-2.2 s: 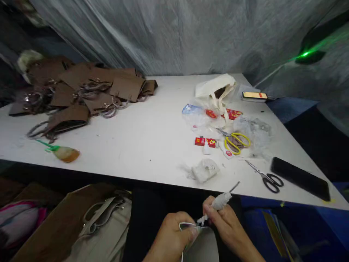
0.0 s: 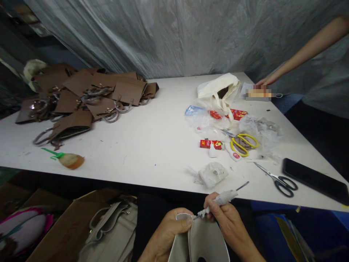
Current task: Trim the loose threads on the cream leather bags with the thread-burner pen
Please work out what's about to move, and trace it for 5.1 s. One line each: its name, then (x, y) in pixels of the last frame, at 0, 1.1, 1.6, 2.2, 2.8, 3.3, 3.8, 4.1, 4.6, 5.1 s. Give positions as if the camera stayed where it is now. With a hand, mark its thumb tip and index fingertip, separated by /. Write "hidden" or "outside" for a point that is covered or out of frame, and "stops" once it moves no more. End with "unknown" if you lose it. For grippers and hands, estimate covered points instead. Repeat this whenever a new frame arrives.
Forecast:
white thread-burner pen: (221, 199) (280, 248) outside outside outside outside outside outside (199, 235) (255, 223)
cream leather bag: hidden outside outside outside outside outside outside outside (178, 244) (149, 226)
right hand: (208, 199)/(205, 213) (247, 222)/(235, 209) outside/(198, 250) outside/(194, 261) outside outside outside (183, 257)/(188, 260) (185, 222)/(189, 226) (232, 203)/(221, 193)

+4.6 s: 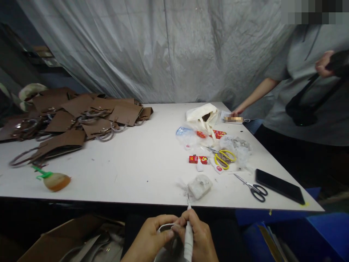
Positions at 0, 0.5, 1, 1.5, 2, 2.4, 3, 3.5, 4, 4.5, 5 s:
white thread-burner pen: (189, 237) (232, 219) (224, 195) (213, 194) (228, 198) (221, 206) (220, 210) (232, 199) (213, 193) (225, 198) (210, 207)
cream leather bag: (170, 247) (145, 228) (187, 232) (193, 233) (196, 238) (201, 244) (204, 246) (196, 237) (185, 237) (186, 248) (187, 248)
left hand: (176, 234)/(185, 224) (163, 205)/(164, 208) (190, 221)/(188, 227) (189, 222)/(185, 227) (194, 224)/(193, 227) (198, 230)/(198, 232) (201, 232)/(201, 236) (195, 224)/(190, 230) (183, 220)/(179, 228) (181, 232)/(178, 239) (185, 233)/(184, 238)
right hand: (176, 226)/(180, 231) (213, 203)/(207, 199) (212, 189)/(209, 194) (203, 189)/(202, 191) (210, 192)/(208, 198) (208, 204)/(208, 219) (207, 210)/(208, 224) (215, 192)/(212, 198) (203, 188)/(202, 191) (207, 192)/(206, 196) (196, 208)/(196, 224)

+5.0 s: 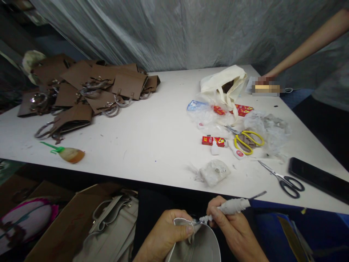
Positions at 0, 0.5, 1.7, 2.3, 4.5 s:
white thread-burner pen: (230, 207) (224, 210) outside outside hidden
cream leather bag: (196, 245) (197, 248) outside outside hidden
cream leather bag: (113, 228) (113, 228) (113, 228) (113, 228) (87, 261)
left hand: (195, 230)/(193, 229) (195, 229)/(192, 228) outside/(159, 250) outside (107, 226)/(107, 228)
right hand: (211, 206)/(209, 222) (206, 211)/(206, 225) outside outside unknown

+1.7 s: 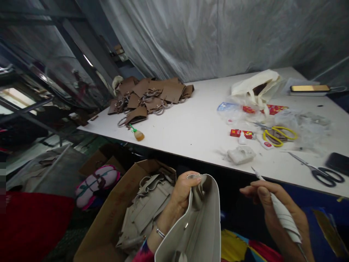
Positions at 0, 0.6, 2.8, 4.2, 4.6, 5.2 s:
white thread-burner pen: (281, 212) (234, 203) hidden (170, 178) (204, 199) (219, 208)
cream leather bag: (195, 226) (220, 219) hidden hidden hidden hidden
cream leather bag: (150, 207) (150, 207) (141, 195) (136, 184) (165, 215) (191, 216)
left hand: (204, 176)/(200, 175) (224, 195)/(221, 200) (155, 182)/(155, 183) (123, 187)/(129, 195) unknown
right hand: (259, 186)/(253, 185) (222, 206)/(225, 196) unknown

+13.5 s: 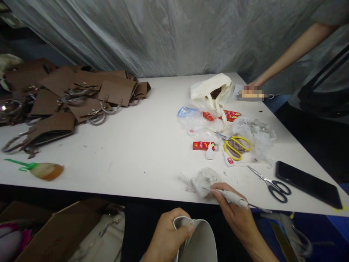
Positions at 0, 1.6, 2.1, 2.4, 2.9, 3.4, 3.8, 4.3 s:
white thread-burner pen: (233, 199) (246, 210) (228, 200) (239, 206) (218, 209) (212, 209) (206, 200) outside
cream leather bag: (197, 243) hidden (187, 236) (186, 238) (183, 242) (183, 244) (186, 248) outside
right hand: (214, 191)/(212, 193) (223, 197)/(215, 203) (211, 192)/(209, 195) (216, 194)/(212, 197) (200, 205)/(196, 219) (196, 206)/(192, 218) (193, 203)/(189, 214) (218, 246)/(207, 230)

